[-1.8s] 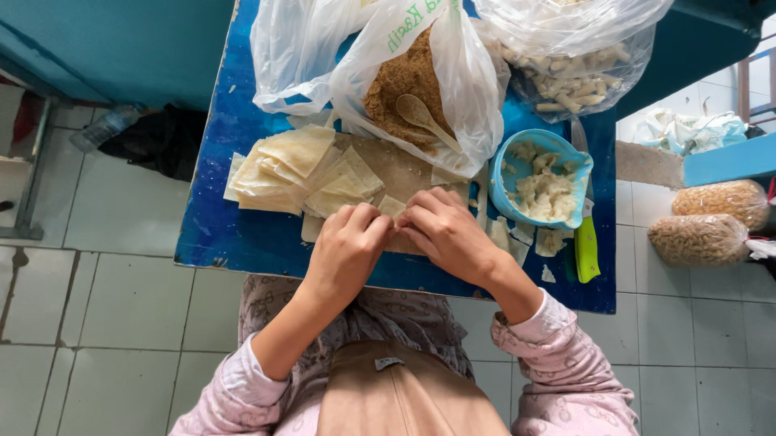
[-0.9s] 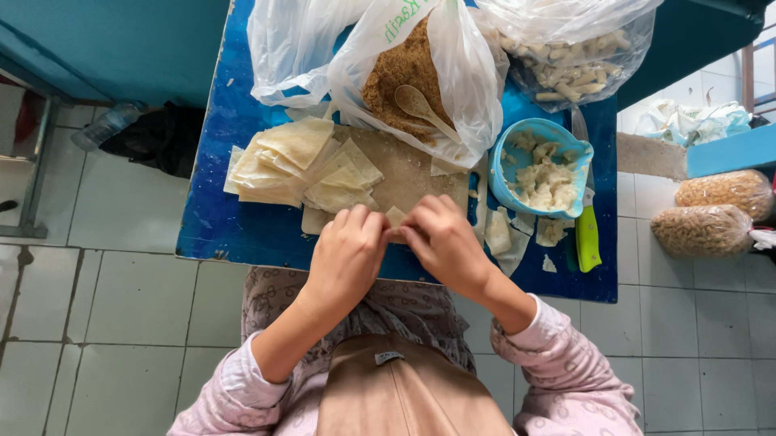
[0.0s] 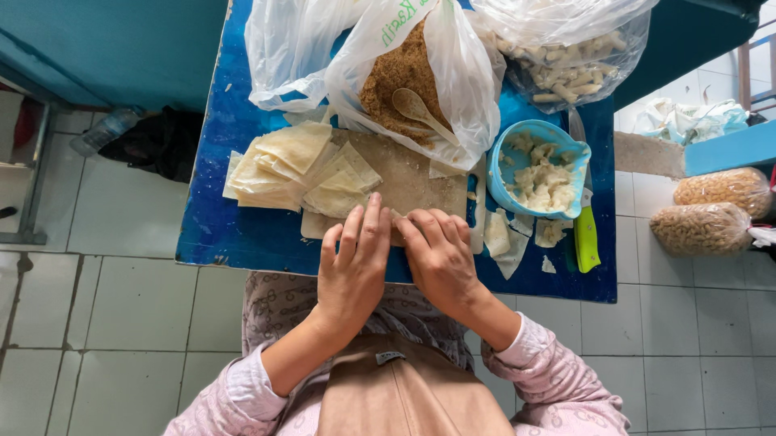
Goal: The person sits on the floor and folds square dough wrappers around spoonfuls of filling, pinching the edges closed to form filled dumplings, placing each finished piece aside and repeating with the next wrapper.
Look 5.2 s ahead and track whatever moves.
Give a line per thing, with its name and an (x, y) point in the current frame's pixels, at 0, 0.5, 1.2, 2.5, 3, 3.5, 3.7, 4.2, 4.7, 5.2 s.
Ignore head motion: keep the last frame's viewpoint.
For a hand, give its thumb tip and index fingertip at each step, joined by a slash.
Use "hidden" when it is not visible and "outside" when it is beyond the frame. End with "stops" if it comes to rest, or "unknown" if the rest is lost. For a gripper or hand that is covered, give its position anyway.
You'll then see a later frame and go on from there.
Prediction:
small plastic spoon: (421, 114) (421, 114) (421, 114) (421, 114) (413, 112) (424, 102) (414, 104) (423, 145) (402, 207) (419, 118)
left hand: (379, 246)/(381, 206) (362, 215)/(358, 164) (318, 182)/(315, 172) (383, 209)/(371, 206) (382, 207)/(372, 207) (377, 212)/(375, 197) (376, 211)/(373, 191) (367, 210)/(360, 174) (370, 211)/(359, 176) (379, 205)/(377, 179)
right hand: (410, 242)/(401, 214) (404, 219)/(396, 196) unknown

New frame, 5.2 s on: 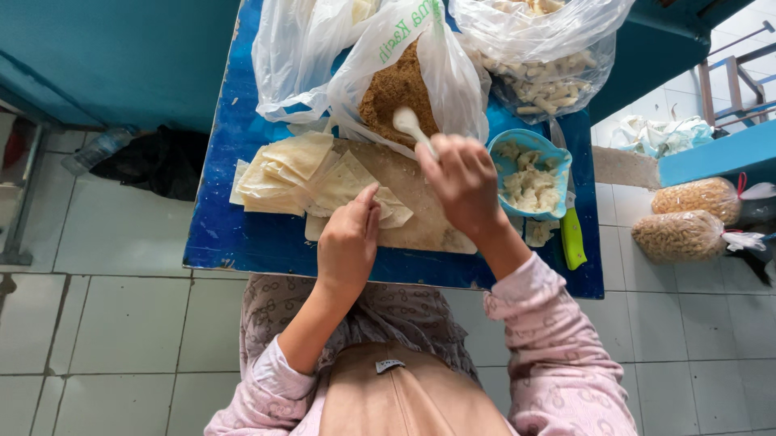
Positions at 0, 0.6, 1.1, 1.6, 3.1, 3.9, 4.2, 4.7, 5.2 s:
thin dough wrapper: (392, 210) (387, 208) (380, 205) (385, 208) (382, 201) (381, 199) (382, 199) (380, 215) (383, 223)
left hand: (377, 212)/(375, 187) (381, 217)/(375, 212) (382, 220)/(369, 198) (380, 218)/(376, 212) (376, 233)/(377, 218) (376, 212)/(373, 208) (371, 216)/(370, 211) (376, 225)/(370, 224) (376, 238)/(373, 231)
right hand: (430, 166)/(418, 146) (402, 220)/(411, 220) (393, 218)/(395, 203) (399, 221)/(398, 211) (397, 233)/(394, 218) (392, 212)/(394, 207) (389, 220)/(389, 213) (390, 226)/(389, 218) (394, 241)/(390, 222)

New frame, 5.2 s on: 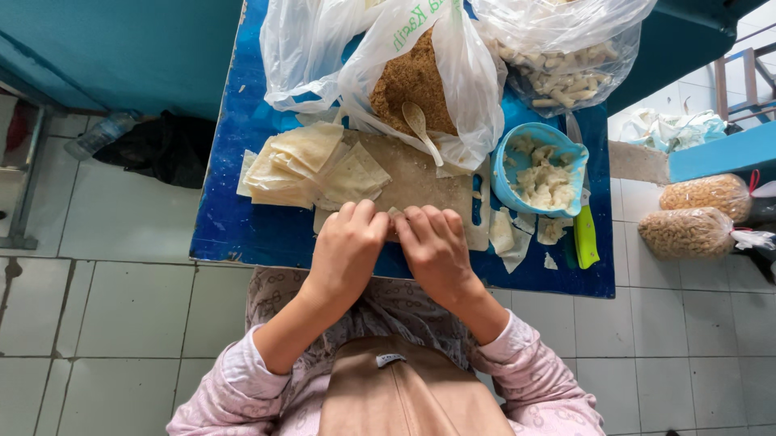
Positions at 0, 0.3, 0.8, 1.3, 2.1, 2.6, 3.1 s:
thin dough wrapper: (361, 171) (361, 171) (361, 171) (361, 171) (355, 176) (400, 208) (409, 208)
left hand: (384, 232)/(381, 224) (388, 231)/(391, 206) (373, 231)/(385, 204) (336, 189)/(337, 155) (328, 176)/(320, 168) (330, 177)/(323, 165) (398, 217)/(386, 211)
right hand: (402, 235)/(399, 216) (404, 238)/(399, 215) (413, 230)/(403, 203) (390, 216)/(392, 208) (383, 216)/(370, 200) (426, 229)/(419, 221) (427, 135)/(434, 128)

